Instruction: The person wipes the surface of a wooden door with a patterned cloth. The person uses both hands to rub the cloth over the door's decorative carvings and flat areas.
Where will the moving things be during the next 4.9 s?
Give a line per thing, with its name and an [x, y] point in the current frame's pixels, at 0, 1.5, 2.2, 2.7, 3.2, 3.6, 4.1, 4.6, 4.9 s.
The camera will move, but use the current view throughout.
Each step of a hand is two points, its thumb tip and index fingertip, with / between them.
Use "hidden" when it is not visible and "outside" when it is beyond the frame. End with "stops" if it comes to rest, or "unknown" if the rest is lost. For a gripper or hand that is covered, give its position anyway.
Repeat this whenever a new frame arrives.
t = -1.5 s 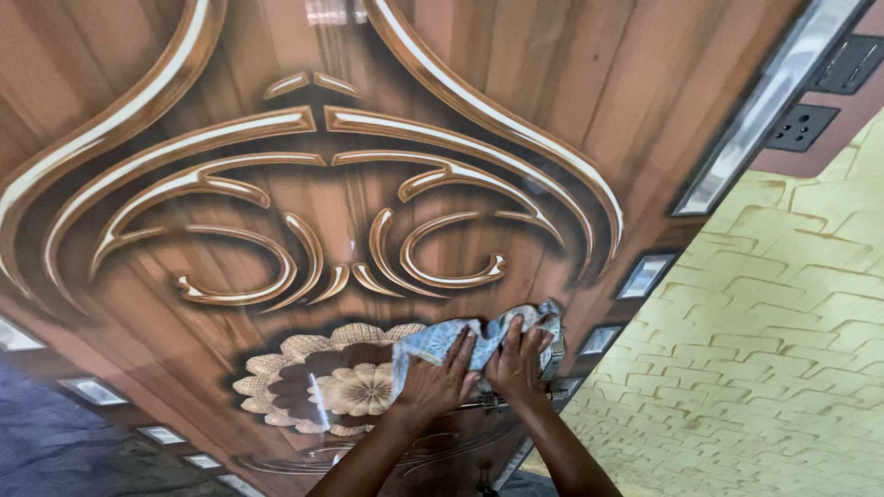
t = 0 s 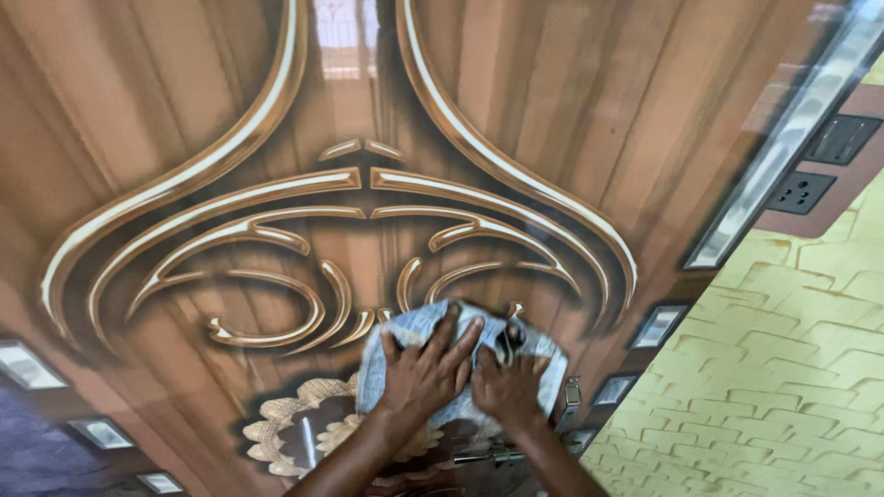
blue patterned cloth: [463, 364] [603, 279] [533, 215] [339, 150] [76, 145] outside outside [175, 101] [332, 100]
left hand: [466, 362]/[478, 320] [614, 282]/[643, 231] [531, 229]/[540, 160] [339, 161]/[303, 81] [89, 154]/outside [7, 221]/outside outside [167, 81]/outside [325, 94]/[270, 16]
right hand: [480, 368]/[484, 345] [616, 289]/[685, 267] [546, 216]/[623, 178] [356, 147]/[405, 82] [107, 139]/[101, 58] outside outside [182, 87]/outside [341, 91]/[334, 1]

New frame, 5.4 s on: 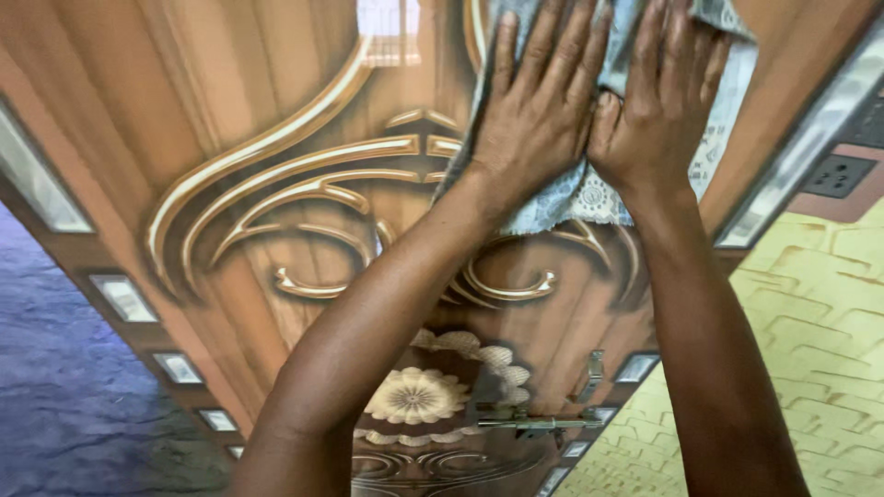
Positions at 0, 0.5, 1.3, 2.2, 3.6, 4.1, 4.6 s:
blue patterned cloth: [601, 97] [688, 172] [560, 243] [253, 266] [298, 355] [397, 342] [484, 357]
left hand: [600, 91]/[597, 12] [684, 180]/[707, 114] [555, 249]/[577, 202] [254, 260]/[213, 217] [295, 348]/[265, 339] [397, 337]/[367, 316] [485, 360]/[483, 325]
right hand: [606, 90]/[658, 6] [686, 172]/[752, 124] [559, 236]/[619, 201] [251, 262]/[249, 223] [313, 357]/[292, 333] [414, 341]/[402, 316] [493, 355]/[500, 328]

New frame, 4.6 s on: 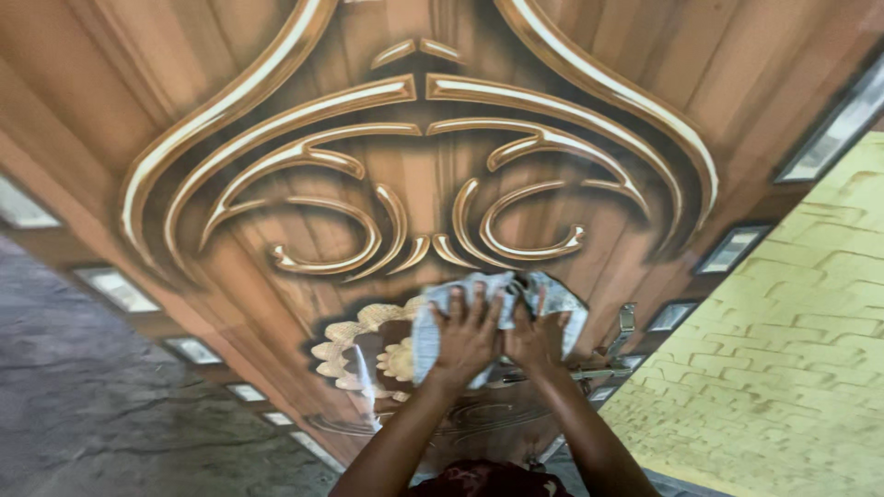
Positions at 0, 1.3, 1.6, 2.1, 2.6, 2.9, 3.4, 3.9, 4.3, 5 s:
blue patterned cloth: [500, 326] [407, 354] [322, 348] [244, 348] [256, 387] [282, 400] [302, 354] [389, 311] [354, 339] [270, 375]
left hand: [501, 328]/[498, 294] [394, 358]/[381, 331] [303, 335]/[269, 316] [244, 352]/[201, 347] [235, 369]/[223, 370] [250, 370]/[239, 372] [302, 342]/[252, 343] [400, 321]/[365, 301] [361, 342]/[323, 326] [267, 370]/[228, 371]
right hand: [510, 323]/[517, 294] [418, 355]/[424, 322] [344, 354]/[335, 324] [252, 364]/[244, 351] [271, 407]/[250, 395] [292, 427]/[268, 411] [331, 374]/[312, 353] [387, 308]/[376, 287] [356, 337]/[337, 314] [271, 380]/[249, 371]

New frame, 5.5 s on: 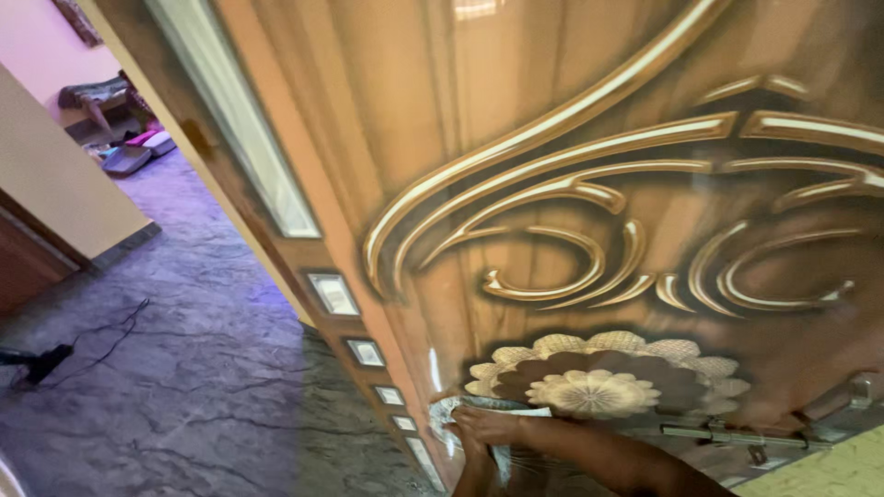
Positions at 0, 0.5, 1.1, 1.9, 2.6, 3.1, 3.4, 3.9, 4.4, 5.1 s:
blue patterned cloth: [472, 420] [503, 408] [596, 390] [602, 430] [745, 338] outside outside outside [657, 198] outside
left hand: [442, 391]/[457, 375] [484, 391]/[461, 387] [580, 391]/[542, 368] [615, 418]/[601, 381] [728, 339]/[718, 287] outside outside outside [642, 187]/[589, 117] outside
right hand: [462, 437]/[444, 420] [505, 427]/[484, 407] [617, 400]/[617, 363] [621, 428]/[629, 397] [780, 319]/[858, 290] outside outside outside [682, 171]/[693, 98] outside

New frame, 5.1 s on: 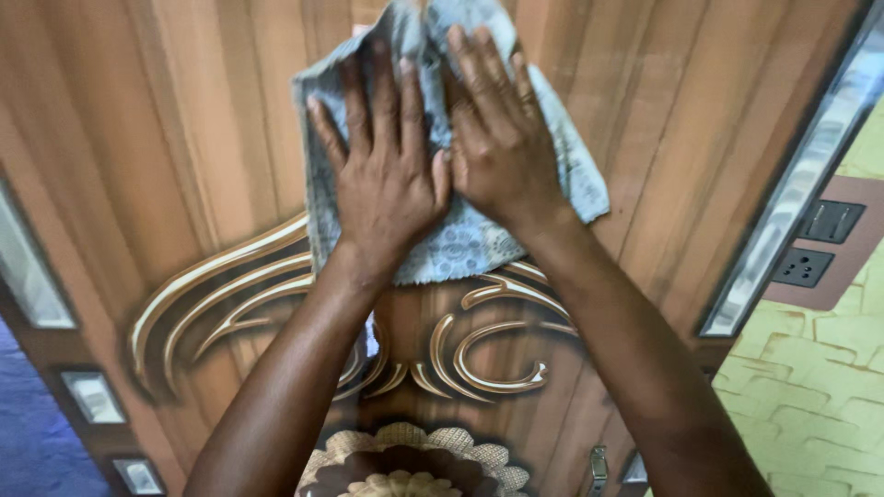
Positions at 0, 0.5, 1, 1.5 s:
blue patterned cloth: [442, 149] [623, 103] [705, 201] [698, 263]
left hand: [445, 148]/[404, 62] [639, 102]/outside [715, 206]/[737, 139] [717, 268]/[745, 220]
right hand: [459, 122]/[452, 76] [672, 82]/[682, 15] [746, 195]/[769, 149] [735, 254]/[769, 216]

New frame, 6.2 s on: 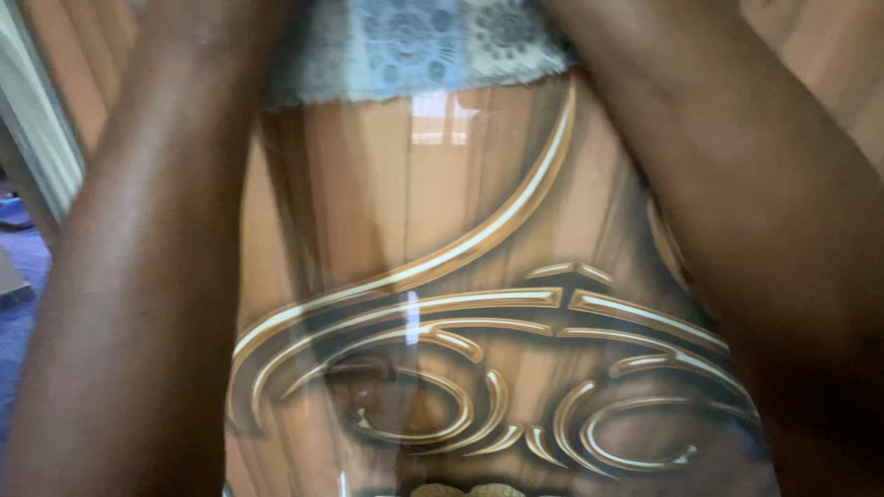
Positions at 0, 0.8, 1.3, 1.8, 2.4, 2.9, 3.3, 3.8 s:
blue patterned cloth: hidden hidden [593, 310] [565, 435] outside outside outside [473, 421]

